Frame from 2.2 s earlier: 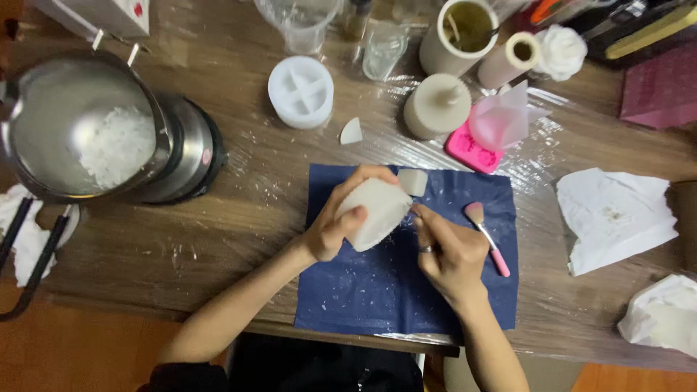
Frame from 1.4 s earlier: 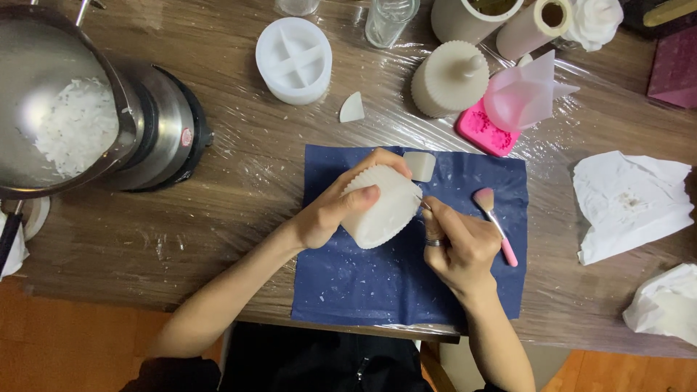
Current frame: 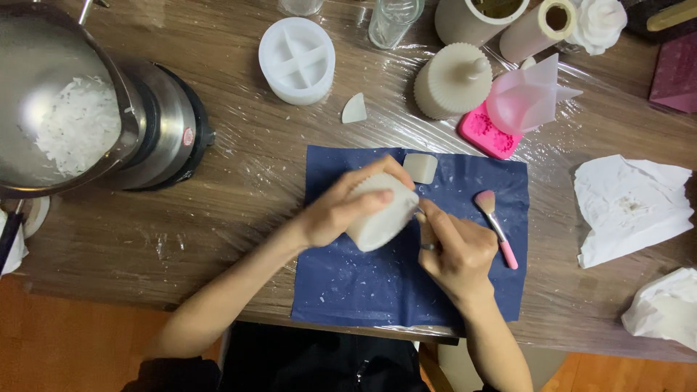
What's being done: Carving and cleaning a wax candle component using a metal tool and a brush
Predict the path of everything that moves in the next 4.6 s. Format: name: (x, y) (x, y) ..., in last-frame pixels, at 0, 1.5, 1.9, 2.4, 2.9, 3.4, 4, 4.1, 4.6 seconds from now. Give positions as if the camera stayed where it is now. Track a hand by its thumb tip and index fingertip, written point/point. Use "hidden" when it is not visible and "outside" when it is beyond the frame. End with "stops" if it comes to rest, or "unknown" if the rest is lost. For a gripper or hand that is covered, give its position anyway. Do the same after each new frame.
white ribbed cylindrical wax piece: (382, 212) (380, 214) (381, 217) (374, 221) (371, 224) (397, 201) (379, 206) (379, 207) (377, 213)
thin metal carving tool: (419, 210) (418, 207) (419, 210) (414, 215) (413, 217) (434, 196) (419, 203) (419, 203) (418, 209)
left hand: (389, 204)/(416, 190) (386, 202)/(413, 191) (393, 203)/(418, 199) (392, 203)/(404, 216) (387, 203)/(406, 213) (409, 250)/(419, 163) (378, 201)/(411, 176) (379, 198)/(413, 178) (387, 200)/(414, 194)
right hand: (427, 213)/(419, 210) (426, 212)/(418, 209) (426, 213)/(419, 211) (426, 216)/(416, 214) (426, 217)/(414, 214) (436, 201)/(429, 195) (430, 212)/(418, 204) stops

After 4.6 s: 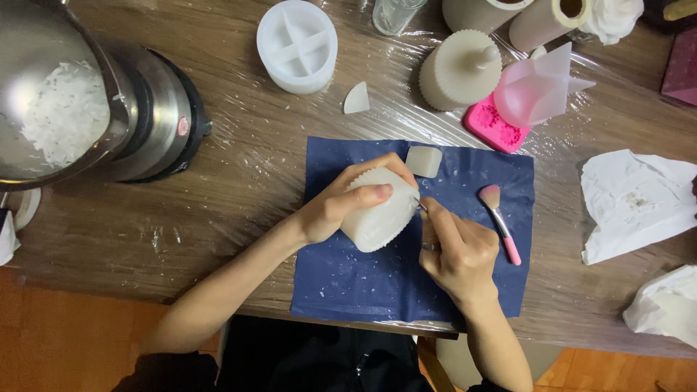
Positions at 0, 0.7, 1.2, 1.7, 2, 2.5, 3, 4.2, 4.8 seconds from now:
thin metal carving tool: (421, 206) (415, 212) (434, 199) (426, 202) (422, 205) (418, 210) (414, 212) (426, 204) (423, 203)
left hand: (391, 197)/(419, 191) (392, 192)/(406, 204) (377, 195)/(399, 157) (378, 185)/(414, 171) (388, 196)/(418, 182) (391, 197)/(415, 200) (392, 193)/(405, 205) (391, 193)/(418, 176) (392, 194)/(413, 184)
right hand: (432, 213)/(423, 206) (425, 215)/(414, 210) (445, 207)/(438, 203) (436, 209)/(429, 207) (432, 211)/(424, 212) (427, 214)/(420, 214) (422, 213)/(415, 210) (433, 211)/(425, 211) (431, 208)/(425, 210)

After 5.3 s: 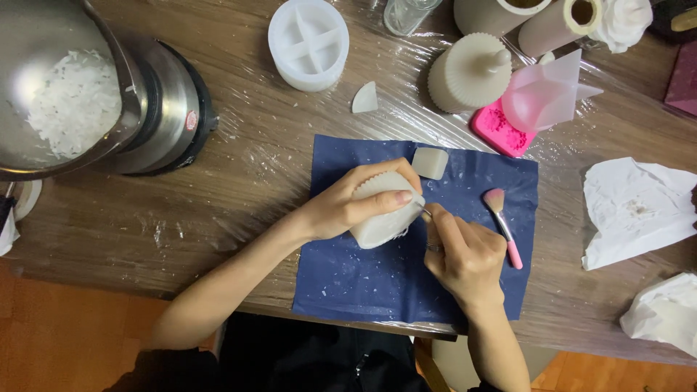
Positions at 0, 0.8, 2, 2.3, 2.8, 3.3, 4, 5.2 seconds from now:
white ribbed cylindrical wax piece: (387, 212) (378, 215) (394, 199) (390, 194) (380, 189) (380, 194) (374, 207) (379, 200)
left hand: (408, 202)/(421, 202) (408, 195)/(415, 208) (385, 192)/(435, 159) (380, 182)/(425, 156) (370, 172)/(418, 157) (388, 178)/(421, 167) (396, 183)/(414, 192) (384, 177)/(424, 175)
right hand: (433, 213)/(428, 214) (427, 215)/(422, 213) (442, 218)/(432, 193) (424, 214)/(427, 198) (433, 211)/(427, 200) (440, 213)/(430, 199) (436, 219)/(424, 205) (432, 213)/(424, 203)

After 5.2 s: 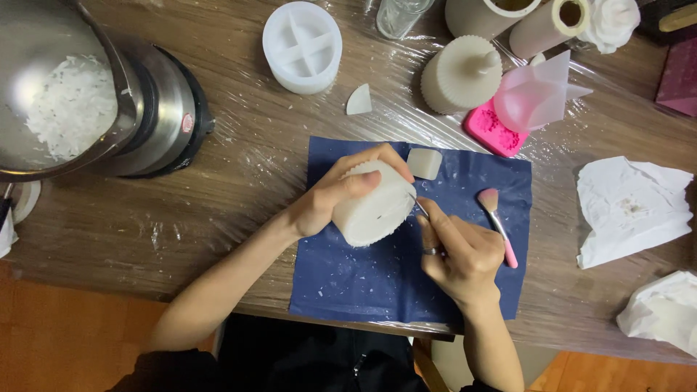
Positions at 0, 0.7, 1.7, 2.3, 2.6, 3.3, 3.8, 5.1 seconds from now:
white ribbed cylindrical wax piece: (375, 204) (367, 206) (365, 210) (367, 216) (378, 206) (374, 197) (375, 201) (380, 200)
thin metal carving tool: (420, 208) (415, 210) (415, 211) (413, 212) (428, 205) (423, 205) (425, 208) (430, 231)
left hand: (379, 181)/(419, 179) (387, 183)/(404, 191) (388, 185)/(396, 204) (388, 188)/(414, 197) (372, 211)/(426, 158) (377, 204)/(411, 169) (382, 193)/(413, 177) (378, 203)/(409, 168)
right hand: (428, 216)/(420, 206) (425, 216)/(416, 204) (423, 217)/(414, 205) (425, 218)/(416, 205) (434, 213)/(430, 202) (427, 215)/(419, 206) (427, 215)/(422, 207) (430, 234)/(425, 222)

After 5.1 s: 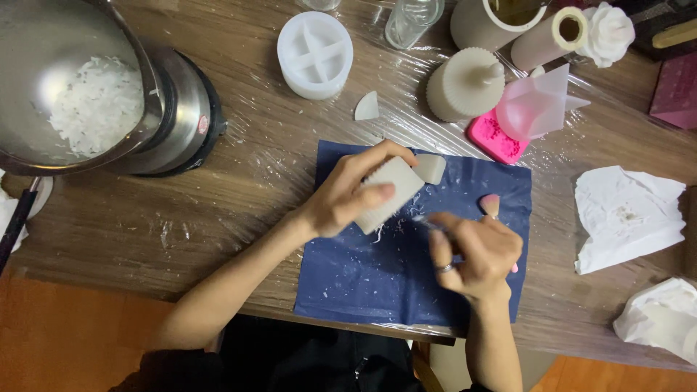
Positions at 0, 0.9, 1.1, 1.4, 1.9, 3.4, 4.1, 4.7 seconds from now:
white ribbed cylindrical wax piece: (387, 194) (381, 205) (384, 211) (381, 190) (378, 184) (373, 171) (380, 177) (382, 183)
thin metal carving tool: (433, 226) (409, 228) (419, 234) (399, 235) (415, 226) (393, 218) stops
left hand: (386, 196)/(415, 165) (392, 191)/(412, 189) (397, 189)/(417, 201) (389, 154)/(419, 172) (380, 148)/(412, 161) (360, 136)/(402, 136) (377, 165)/(406, 149) (374, 178)/(400, 146)
right hand: (434, 229)/(429, 218) (415, 226)/(422, 228) (422, 232)/(428, 231) (405, 233)/(417, 235) (422, 228)/(429, 225) (400, 224)/(400, 222) stops

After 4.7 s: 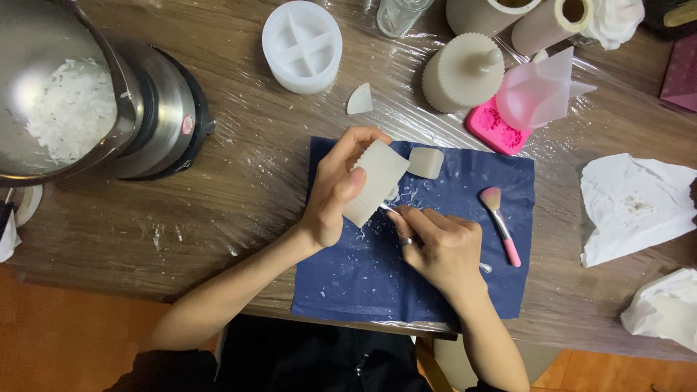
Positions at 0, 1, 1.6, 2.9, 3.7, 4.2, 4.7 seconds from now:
white ribbed cylindrical wax piece: (374, 183) (376, 187) (366, 177) (374, 175) (380, 184) (392, 191) (388, 185)
thin metal carving tool: (392, 211) (394, 211) (417, 200) (465, 218) (474, 215) (469, 207) (469, 235)
left hand: (363, 179)/(393, 143) (365, 178)/(392, 149) (336, 143)/(390, 133) (364, 157)/(381, 120) (387, 170)/(381, 144) (405, 187)/(407, 150) (399, 188)/(399, 147)
right hand: (397, 217)/(398, 218) (397, 216)/(399, 221) (420, 204)/(420, 214) (392, 226)/(444, 234) (416, 213)/(450, 221) (438, 200)/(445, 194) (456, 236)/(458, 228)

